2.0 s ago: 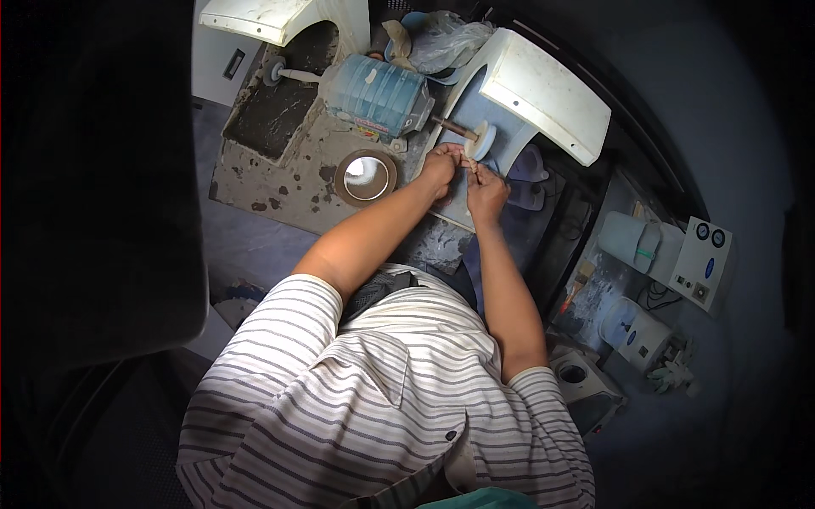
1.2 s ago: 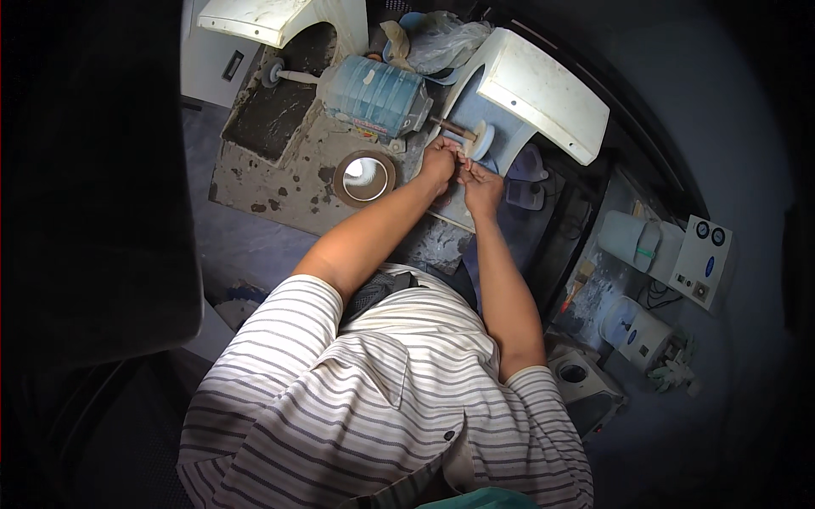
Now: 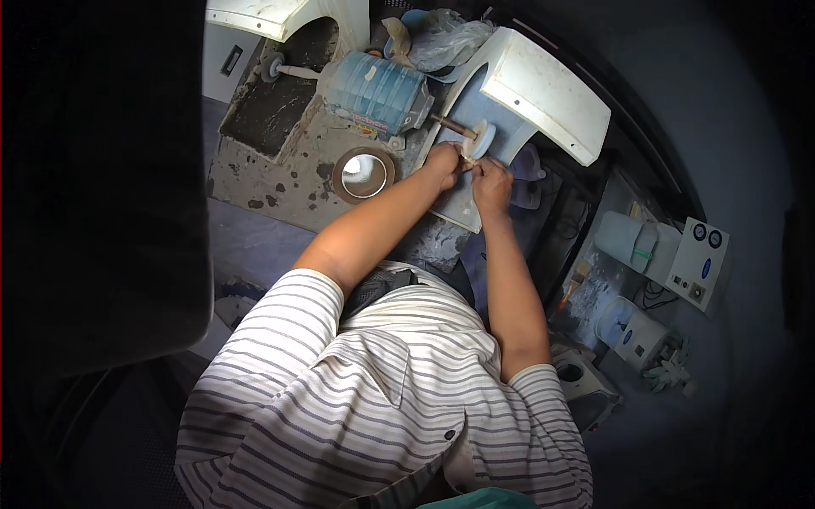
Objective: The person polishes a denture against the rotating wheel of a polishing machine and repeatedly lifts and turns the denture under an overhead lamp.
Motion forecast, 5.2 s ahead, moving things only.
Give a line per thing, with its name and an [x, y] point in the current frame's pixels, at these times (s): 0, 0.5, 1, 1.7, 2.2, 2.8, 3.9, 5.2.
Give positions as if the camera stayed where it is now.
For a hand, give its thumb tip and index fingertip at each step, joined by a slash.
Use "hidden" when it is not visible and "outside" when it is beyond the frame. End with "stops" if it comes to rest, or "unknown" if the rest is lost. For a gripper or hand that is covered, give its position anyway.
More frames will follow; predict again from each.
left hand: [457, 144]/[467, 144] [458, 153]/[460, 151] [463, 157]/[459, 155] [461, 156]/[457, 153] [458, 162]/[457, 157] [458, 160]/[457, 157] [459, 161]/[455, 159] [460, 164]/[458, 165]

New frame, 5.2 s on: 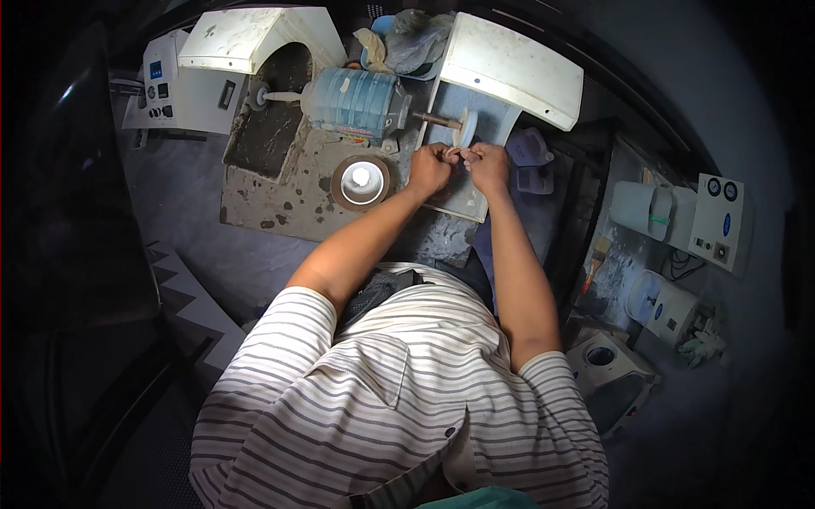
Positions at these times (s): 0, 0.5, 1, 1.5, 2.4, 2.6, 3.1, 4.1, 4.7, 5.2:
pink denture with white teeth: [457, 151] [461, 152] [458, 151] [449, 147] [356, 200] [349, 200] [379, 188] [448, 154] [449, 155] [455, 156]
left hand: [455, 158]/[454, 159] [453, 156]/[450, 153] [446, 150]/[451, 141] [452, 151]/[451, 145] [338, 198]/[341, 180] [339, 207]/[338, 187] [370, 195]/[373, 174] [445, 155]/[442, 157] [444, 154]/[445, 156] [453, 158]/[453, 159]
right hand: [466, 154]/[467, 156] [463, 152]/[465, 154] [462, 153]/[462, 153] [459, 154]/[463, 155] [384, 194]/[381, 180] [373, 199]/[371, 182] [403, 191]/[403, 177] [451, 156]/[451, 155] [449, 156]/[453, 157] [460, 158]/[461, 155]

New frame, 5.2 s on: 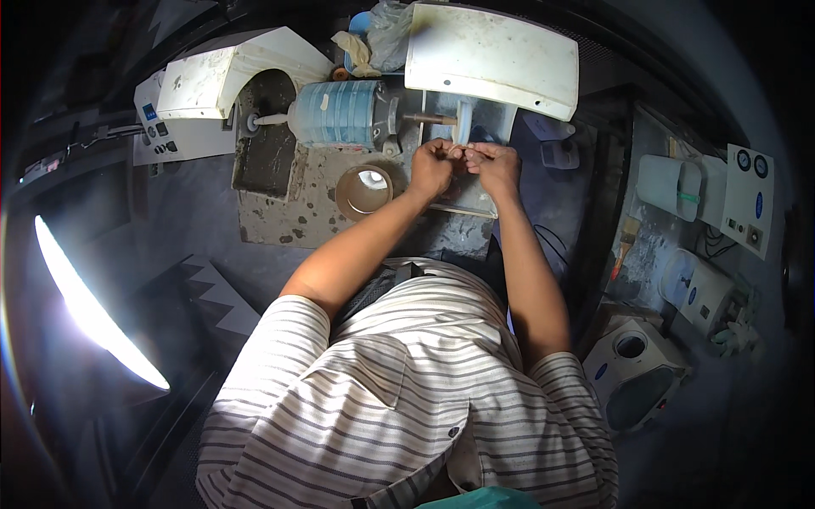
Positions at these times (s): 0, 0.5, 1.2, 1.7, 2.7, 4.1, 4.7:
pink denture with white teeth: [461, 149] [447, 146] [446, 148] [449, 146] [452, 146] [411, 180] [374, 237]
left hand: [459, 151]/[459, 152] [444, 146]/[447, 148] [446, 149]/[450, 149] [444, 145]/[451, 152] [446, 147]/[447, 147] [406, 224]/[398, 191] [363, 232]/[357, 209]
right hand: [467, 150]/[468, 146] [453, 149]/[454, 149] [455, 149]/[456, 151] [457, 148]/[456, 149] [458, 152]/[460, 151] [422, 211]/[433, 187] [402, 257]/[386, 244]

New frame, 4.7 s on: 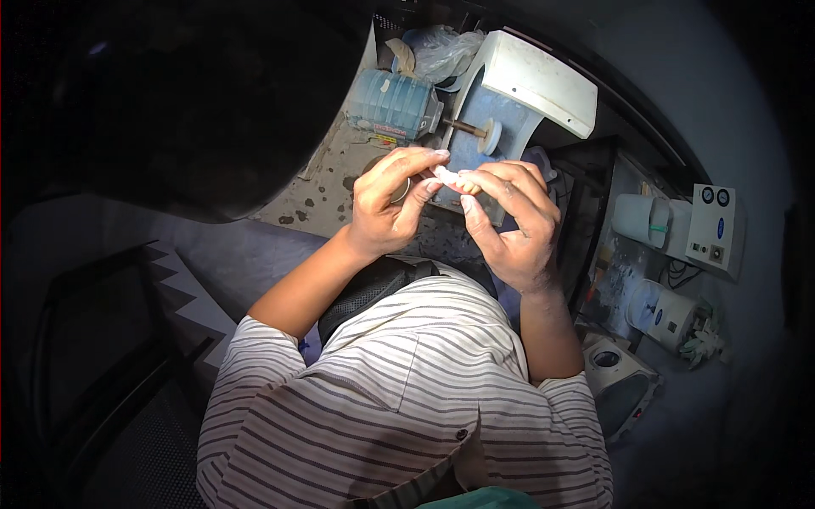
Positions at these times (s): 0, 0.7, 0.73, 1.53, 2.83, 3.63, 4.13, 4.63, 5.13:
pink denture with white teeth: [455, 179] [472, 167] [471, 167] [472, 162] [461, 160] [464, 160] stops
left hand: [436, 179]/[441, 155] [460, 170]/[458, 169] [462, 169]/[460, 169] [467, 165]/[467, 164] [451, 158]/[460, 159] [463, 158]/[469, 160] [470, 159]/[475, 162] [465, 157]/[469, 161] [463, 162]/[465, 163]
right hand: [478, 198]/[475, 179] [474, 173]/[471, 165] [474, 172]/[471, 166] [476, 164]/[472, 165] [469, 159]/[464, 159] [480, 161]/[474, 160] [485, 163]/[479, 163] [481, 162]/[475, 162] [473, 168]/[469, 163]

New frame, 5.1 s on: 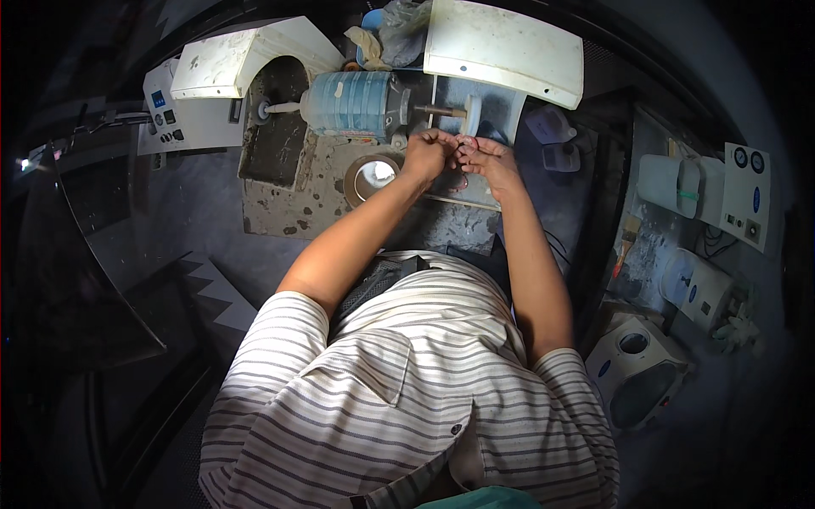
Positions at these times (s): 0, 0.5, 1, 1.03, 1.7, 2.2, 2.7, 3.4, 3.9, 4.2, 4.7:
pink denture with white teeth: [458, 139] [468, 141] [466, 139] [466, 139] [468, 139] [461, 155] [418, 251] [395, 272] [393, 266] stops
left hand: [454, 143]/[456, 144] [462, 141]/[461, 143] [459, 140]/[460, 140] [458, 140]/[460, 139] [460, 145]/[463, 143] [443, 158]/[443, 154] [397, 245]/[400, 233] [379, 281]/[381, 265] [379, 277]/[387, 259] [383, 273]/[392, 255] [387, 264]/[389, 235]
right hand: [465, 149]/[462, 143] [472, 152]/[470, 139] [472, 152]/[470, 141] [472, 152]/[470, 142] [472, 148]/[469, 140] [469, 172]/[466, 154] [444, 256]/[427, 244] [420, 283]/[403, 267] [403, 292]/[400, 260] [405, 292]/[401, 261] [409, 278]/[406, 254]

